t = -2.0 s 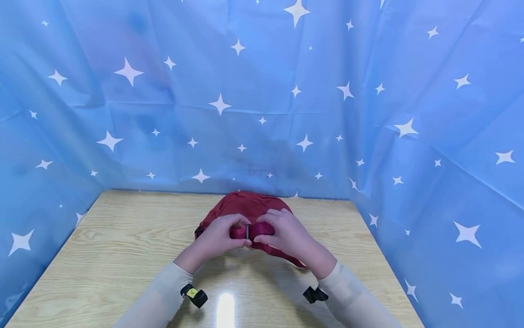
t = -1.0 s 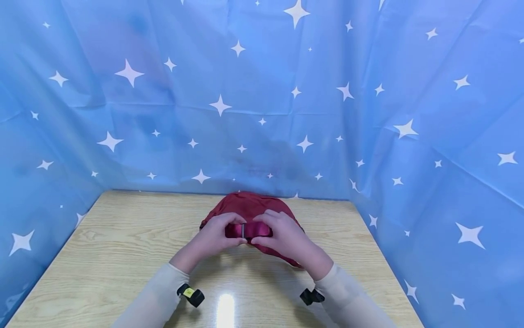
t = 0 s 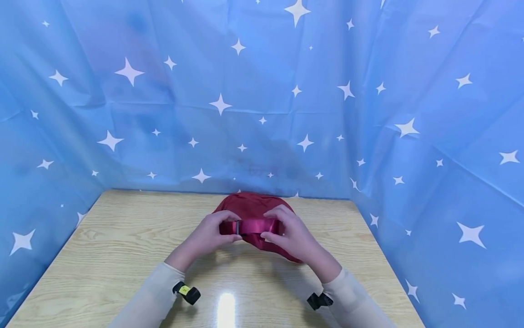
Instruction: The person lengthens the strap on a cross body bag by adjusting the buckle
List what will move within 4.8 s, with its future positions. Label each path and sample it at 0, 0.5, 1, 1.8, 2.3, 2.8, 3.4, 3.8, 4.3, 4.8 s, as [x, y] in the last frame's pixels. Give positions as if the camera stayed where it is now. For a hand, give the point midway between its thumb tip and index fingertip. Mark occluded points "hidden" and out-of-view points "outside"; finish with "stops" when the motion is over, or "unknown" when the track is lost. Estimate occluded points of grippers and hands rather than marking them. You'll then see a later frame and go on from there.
right hand: [269, 227] [288, 240] [286, 245] [300, 245] [282, 242] [286, 241] [295, 247] [276, 242] [280, 245] [296, 246]

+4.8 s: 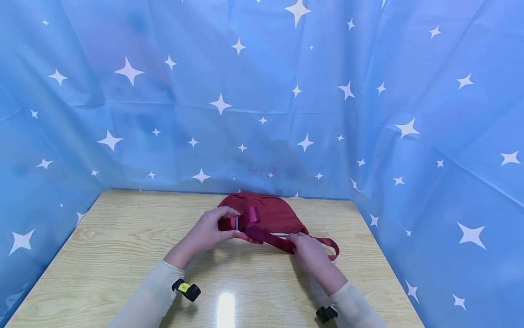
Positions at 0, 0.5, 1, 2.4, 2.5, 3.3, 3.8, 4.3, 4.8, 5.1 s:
right hand: [296, 247] [277, 239] [270, 240] [264, 239] [263, 238] [278, 238] [263, 233] [266, 229] [270, 230] [258, 231]

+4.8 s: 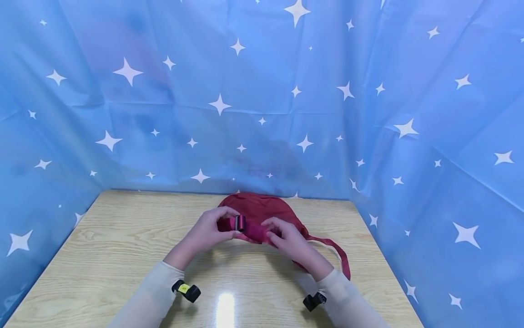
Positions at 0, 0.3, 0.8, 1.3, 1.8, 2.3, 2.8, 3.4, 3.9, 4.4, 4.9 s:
left hand: [246, 226] [247, 226] [246, 226] [249, 228] [249, 230] [237, 228] [236, 228] [239, 231] [238, 229] [229, 232] [234, 230]
right hand: [270, 231] [258, 231] [260, 226] [255, 229] [252, 231] [253, 230] [251, 230] [248, 231] [244, 233] [244, 233] [240, 234]

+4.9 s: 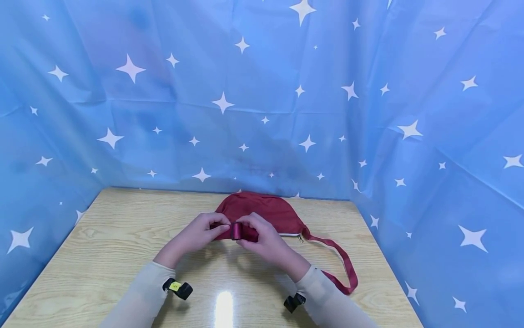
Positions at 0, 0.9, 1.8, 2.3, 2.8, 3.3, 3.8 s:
left hand: [236, 229] [228, 231] [224, 232] [228, 231] [222, 232] [225, 232] [230, 236]
right hand: [242, 234] [239, 234] [236, 233] [234, 234] stops

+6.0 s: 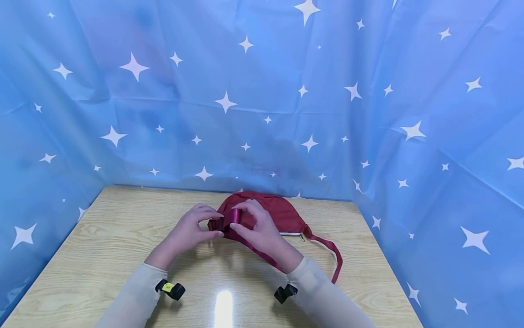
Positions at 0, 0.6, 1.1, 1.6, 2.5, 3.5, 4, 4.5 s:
right hand: [237, 219] [239, 218] [250, 231] [254, 235] [251, 233] [248, 231] [259, 232] [245, 227]

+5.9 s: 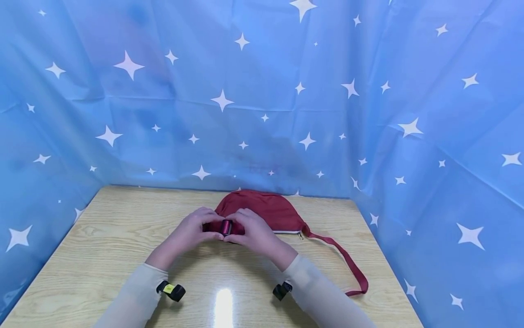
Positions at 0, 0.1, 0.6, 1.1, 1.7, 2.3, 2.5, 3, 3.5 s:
left hand: [230, 229] [230, 230] [220, 230] [220, 232] [216, 226] [208, 229] [206, 231] [203, 236] [202, 236]
right hand: [230, 231] [231, 230] [231, 226] [230, 227] [242, 224] [254, 231] [254, 233] [252, 242] [250, 249]

